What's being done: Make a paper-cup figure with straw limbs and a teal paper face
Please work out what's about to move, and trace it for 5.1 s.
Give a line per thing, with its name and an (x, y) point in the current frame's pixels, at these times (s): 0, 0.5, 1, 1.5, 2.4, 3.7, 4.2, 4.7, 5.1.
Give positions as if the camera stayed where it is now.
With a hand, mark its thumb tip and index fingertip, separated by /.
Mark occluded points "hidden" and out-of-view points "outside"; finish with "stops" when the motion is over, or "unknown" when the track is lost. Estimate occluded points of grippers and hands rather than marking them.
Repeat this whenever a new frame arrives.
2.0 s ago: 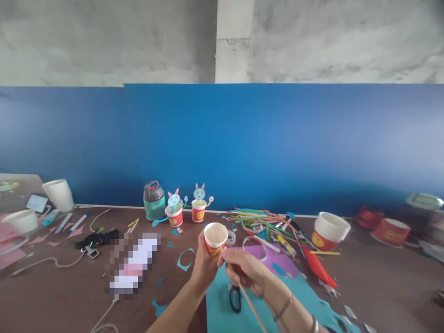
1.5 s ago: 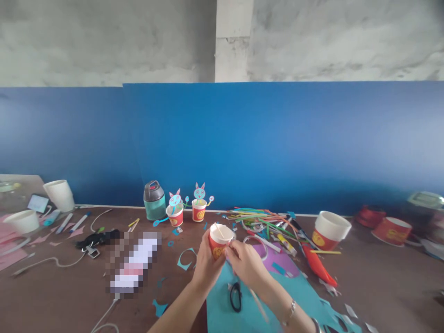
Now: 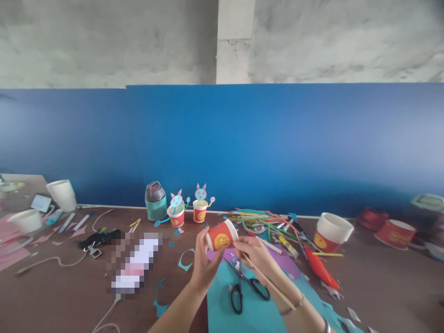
red paper cup: (221, 237) (223, 238) (221, 233) (225, 237) (230, 233) (216, 247) (210, 244) (212, 245) (215, 247)
pale orange straw: (266, 279) (266, 285) (263, 277) (258, 292) (259, 284) hidden (259, 257) (253, 242) (244, 250)
left hand: (220, 246)/(207, 229) (218, 246)/(207, 225) (219, 245)/(203, 223) (222, 247)/(216, 228) (224, 248)/(226, 236) (221, 244)/(207, 227) (207, 234)/(202, 228) (206, 234)/(206, 229) (219, 243)/(215, 234)
right hand: (233, 243)/(236, 253) (232, 250)/(230, 254) (233, 241)/(239, 251) (227, 257)/(225, 257) (227, 247)/(232, 261) (231, 249)/(228, 252) (247, 245)/(249, 250) (247, 244)/(242, 247) (234, 249)/(230, 253)

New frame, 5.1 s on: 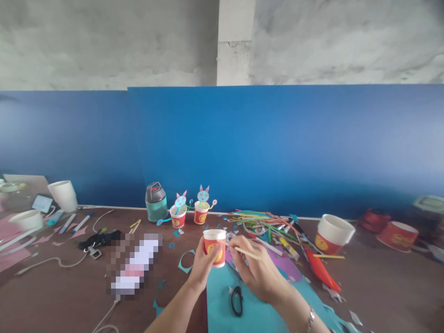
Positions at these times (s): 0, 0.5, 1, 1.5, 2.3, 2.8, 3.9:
red paper cup: (215, 248) (211, 240) stops
pale orange straw: (244, 252) (243, 273) (241, 285) (243, 282) (240, 284) stops
right hand: (234, 251)/(230, 255) (230, 258)/(227, 265) (232, 274)/(225, 259) (233, 270)/(221, 268) (231, 270)/(223, 269) (224, 258)/(217, 259) (224, 262)/(217, 261)

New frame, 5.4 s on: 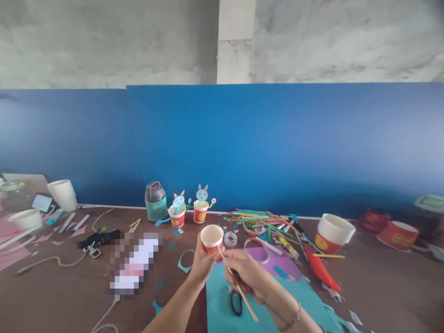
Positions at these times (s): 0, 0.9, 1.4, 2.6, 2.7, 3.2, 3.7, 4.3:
red paper cup: (212, 240) (210, 240) (211, 240) (203, 236) (203, 236) (210, 238) (221, 245) (222, 247)
pale orange straw: (237, 284) (236, 284) (236, 285) (222, 308) stops
black-handled scissors: (238, 295) (238, 295) (238, 295) (238, 295) (241, 284) (242, 271) (236, 260) (231, 262)
left hand: (223, 248)/(211, 230) (222, 246)/(211, 231) (222, 248)/(212, 230) (213, 239)/(199, 229) (214, 239)/(200, 229) (219, 244)/(204, 229) (230, 256)/(219, 235) (231, 259)/(220, 235)
right hand: (224, 262)/(215, 259) (223, 261)/(214, 259) (220, 260)/(214, 259) (233, 283)/(237, 297) (242, 272)/(236, 279) (253, 268)/(240, 254) (244, 256)/(225, 240) (241, 258)/(225, 241)

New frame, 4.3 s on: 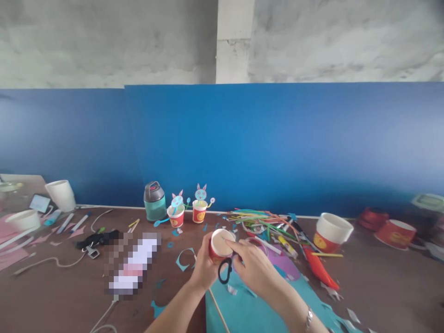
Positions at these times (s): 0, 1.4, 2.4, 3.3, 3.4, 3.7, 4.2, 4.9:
red paper cup: (221, 246) (222, 248) (221, 248) (222, 248) (225, 249) (216, 242) (206, 236) (202, 236)
pale orange straw: (219, 311) (219, 311) (219, 311) (219, 311) (219, 311) (219, 311) (219, 311) (252, 287)
black-handled scissors: (228, 262) (232, 264) (231, 256) (231, 264) (237, 269) (236, 265) (243, 279) (243, 279)
left hand: (230, 258)/(219, 234) (227, 255)/(221, 235) (226, 256)/(222, 235) (226, 258)/(224, 239) (226, 259)/(226, 241) (221, 249)/(211, 232) (217, 240)/(202, 230) (209, 236)/(201, 227)
right hand: (239, 257)/(223, 240) (241, 262)/(223, 247) (238, 261)/(221, 252) (239, 261)/(222, 248) (242, 262)/(223, 248) (243, 260)/(225, 250) (226, 284)/(222, 275) (254, 285)/(248, 287)

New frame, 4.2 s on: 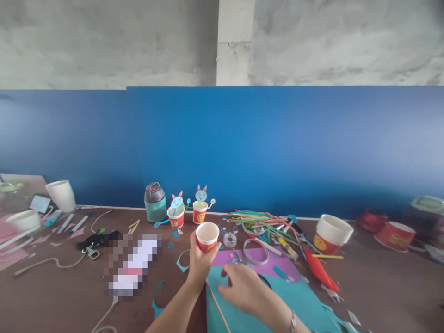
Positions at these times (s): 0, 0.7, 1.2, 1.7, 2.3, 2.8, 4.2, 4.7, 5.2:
red paper cup: (207, 238) (203, 238) (204, 238) (204, 238) (211, 240) (212, 241) (227, 249) (222, 249) (223, 250)
pale orange straw: (218, 307) (254, 286) (255, 287) (254, 288) (245, 286) (246, 285) (228, 234) (248, 233) (268, 224)
left hand: (217, 242)/(203, 231) (210, 237)/(202, 228) (212, 238)/(203, 228) (212, 239)/(204, 229) (220, 247)/(210, 231) (219, 247)/(209, 230) (234, 263)/(224, 235) (236, 261)/(225, 244) (232, 258)/(219, 238)
right hand: (227, 286)/(223, 276) (255, 287)/(249, 289) (255, 287)/(249, 288) (256, 287)/(249, 288) (237, 274)/(228, 272) (239, 277)/(226, 274) (245, 231)/(247, 255) (239, 232)/(240, 238) (264, 219)/(266, 227)

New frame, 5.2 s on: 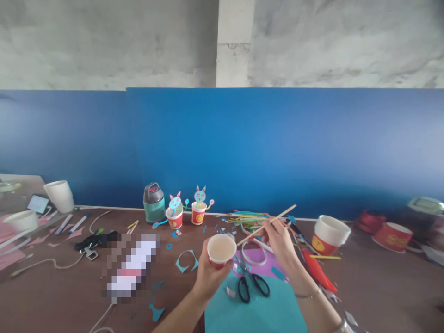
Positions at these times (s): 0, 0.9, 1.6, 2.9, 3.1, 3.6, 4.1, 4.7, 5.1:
red paper cup: (221, 251) (221, 250) (222, 252) (205, 242) (203, 241) stops
pale orange straw: (266, 225) (236, 238) (235, 241) (236, 291) (209, 302) stops
black-handled scissors: (249, 278) (249, 278) (249, 278) (249, 278) (245, 280) (237, 267) (214, 271) (222, 256) (213, 264)
right hand: (263, 220)/(264, 228) (231, 247)/(229, 248) (237, 250)/(241, 253) (239, 259)/(226, 250) (254, 279)/(240, 261) (244, 266)/(231, 240) (222, 274)/(210, 252) (217, 258)/(220, 265) (219, 269)/(205, 257)

